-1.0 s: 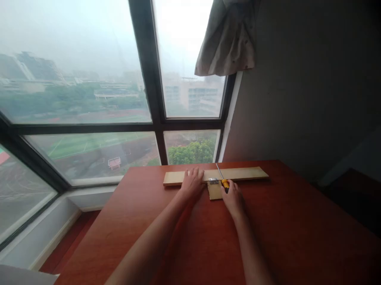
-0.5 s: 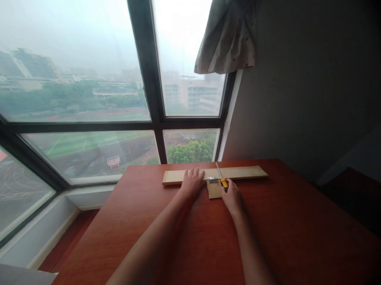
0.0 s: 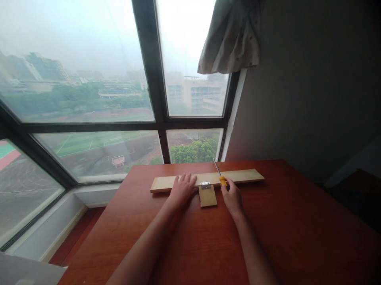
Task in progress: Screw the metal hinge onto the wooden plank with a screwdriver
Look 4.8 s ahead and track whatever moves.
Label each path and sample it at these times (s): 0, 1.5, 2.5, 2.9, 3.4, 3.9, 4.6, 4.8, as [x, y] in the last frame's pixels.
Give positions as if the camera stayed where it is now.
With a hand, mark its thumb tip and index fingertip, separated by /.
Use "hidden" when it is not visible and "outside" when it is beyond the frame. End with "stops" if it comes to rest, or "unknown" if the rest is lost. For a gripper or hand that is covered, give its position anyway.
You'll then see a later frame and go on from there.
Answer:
yellow and black screwdriver: [223, 180] [203, 188] [204, 189] [203, 188] [203, 189] [207, 184] [198, 183] [195, 189]
long wooden plank: [207, 180] [183, 191] stops
small hinged wooden block: [208, 197] [187, 213] [192, 210] [192, 211] stops
left hand: [196, 188]/[196, 177] [178, 202]/[173, 209] [188, 205]/[184, 205] [188, 207]/[188, 202] [190, 209]/[187, 202] stops
right hand: [224, 184]/[223, 178] [205, 194]/[203, 188] [207, 194]/[205, 188] [206, 194]/[204, 188] [205, 195]/[205, 188] [211, 193]/[209, 184] [203, 177]/[207, 168] [196, 177]/[200, 170]

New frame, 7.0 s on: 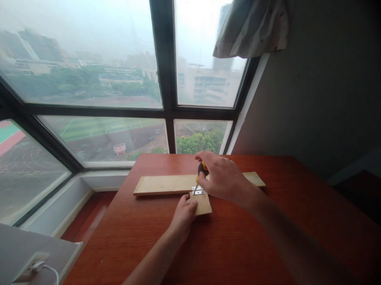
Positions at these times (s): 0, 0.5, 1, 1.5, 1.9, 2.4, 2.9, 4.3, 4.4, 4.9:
right hand: [201, 172]/[196, 159] [201, 170]/[197, 158] [199, 169]/[197, 159] [198, 169]/[197, 160] [200, 172]/[196, 160] [198, 172]/[196, 159] [199, 171]/[197, 158] [195, 164]/[195, 158] [198, 163]/[195, 157] [200, 165]/[195, 157]

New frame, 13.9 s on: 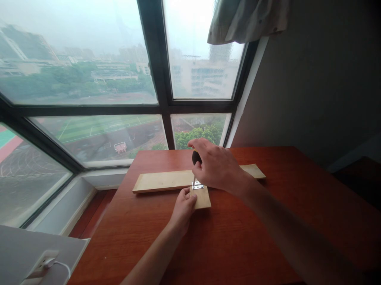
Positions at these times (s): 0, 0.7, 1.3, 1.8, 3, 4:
right hand: [197, 161]/[189, 146] [190, 156]/[192, 145] [195, 157]/[193, 144] [197, 159]/[191, 144] [192, 156]/[193, 146] [200, 158]/[193, 143]

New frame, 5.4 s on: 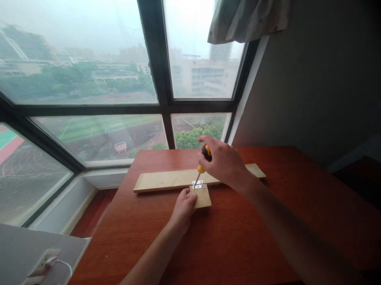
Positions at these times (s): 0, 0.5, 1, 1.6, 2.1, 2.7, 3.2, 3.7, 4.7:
yellow and black screwdriver: [201, 169] [201, 169] [202, 167] [202, 168] [202, 167] [205, 166] [229, 190] [230, 192] hidden
small metal screw: hidden hidden hidden [195, 186] [196, 186] [195, 187] hidden hidden [218, 199]
right hand: [202, 153]/[199, 141] [204, 156]/[199, 144] [208, 159]/[200, 143] [204, 157]/[201, 144] [201, 156]/[200, 142] [196, 164]/[198, 169] [193, 183]/[197, 184] [195, 187]/[197, 186] [223, 200]/[225, 202]

